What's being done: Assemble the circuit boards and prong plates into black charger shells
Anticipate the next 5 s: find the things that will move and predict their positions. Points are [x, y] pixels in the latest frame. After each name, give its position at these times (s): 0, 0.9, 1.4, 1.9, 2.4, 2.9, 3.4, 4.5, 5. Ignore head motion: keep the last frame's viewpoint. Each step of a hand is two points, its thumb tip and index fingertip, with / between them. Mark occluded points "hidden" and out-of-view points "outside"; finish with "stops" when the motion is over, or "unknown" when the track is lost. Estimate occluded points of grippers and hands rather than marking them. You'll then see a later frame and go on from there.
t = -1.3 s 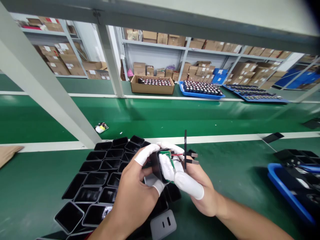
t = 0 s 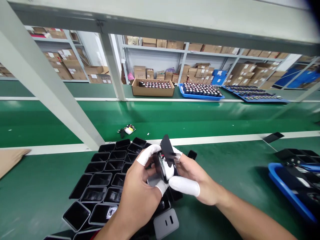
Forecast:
black charger shell: [159, 167] [161, 169] [163, 165] [162, 167] hidden hidden hidden [215, 160] [210, 158]
circuit board with wired prong plate: [167, 164] [171, 168] [173, 164] [171, 164] [169, 164] hidden hidden [217, 153] [212, 153]
left hand: [169, 177]/[161, 147] [155, 179]/[164, 150] [157, 177]/[165, 151] [156, 173]/[163, 150] [164, 174]/[163, 149] [162, 176]/[164, 151] [162, 180]/[167, 155] [186, 191]/[181, 167] [187, 192]/[181, 169]
right hand: [171, 180]/[161, 145] [173, 181]/[180, 178] [181, 171]/[185, 177] [176, 169]/[181, 175] [175, 160]/[175, 166] [175, 169]/[177, 176] [176, 176]/[182, 180] [216, 163]/[215, 153] [223, 166]/[221, 156]

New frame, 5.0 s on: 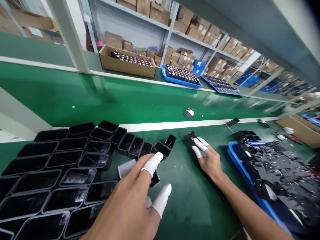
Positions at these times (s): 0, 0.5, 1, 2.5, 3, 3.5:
black charger shell: [189, 142] [192, 143] [193, 149] [169, 107] [237, 109] [237, 109]
circuit board with wired prong plate: [192, 137] [195, 137] [196, 140] [171, 101] [237, 102] [237, 102]
left hand: [163, 181]/[157, 156] [161, 185]/[159, 159] [164, 186]/[163, 164] unknown
right hand: [196, 149]/[195, 140] [196, 148]/[196, 140] [198, 148]/[197, 139] [166, 113]/[169, 107] [183, 147]/[182, 137] [190, 167]/[186, 154]

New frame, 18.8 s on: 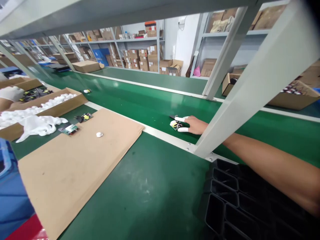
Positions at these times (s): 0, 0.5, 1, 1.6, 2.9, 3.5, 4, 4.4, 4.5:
circuit board with wired prong plate: [176, 124] [223, 124] hidden hidden hidden hidden hidden hidden hidden
right hand: [179, 129]/[177, 118] [218, 130]/[216, 120] unknown

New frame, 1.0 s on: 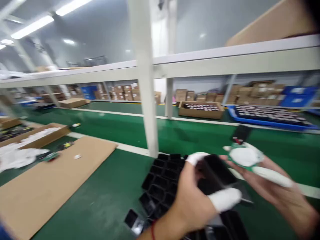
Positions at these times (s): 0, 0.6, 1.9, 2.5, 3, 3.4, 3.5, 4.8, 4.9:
black charger shell: [218, 175] [230, 177] [233, 179] [231, 179] [229, 178] stops
circuit board with wired prong plate: [244, 155] [256, 171] [263, 179] [257, 178] [253, 178] [254, 177] [255, 177] [253, 180] [252, 181]
left hand: [246, 203]/[211, 159] [236, 194]/[223, 159] [237, 193]/[238, 162] [237, 195]/[240, 162] [234, 193]/[240, 163] [234, 195]/[237, 163] [236, 196]/[236, 163] [233, 196]/[244, 165] [234, 196]/[242, 165]
right hand: [251, 165]/[238, 145] [266, 192]/[290, 140] [265, 208]/[300, 144] [255, 206]/[288, 154] [253, 206]/[280, 154] [255, 201]/[276, 150] [257, 204]/[277, 152] [255, 201]/[262, 155] [256, 200]/[259, 155]

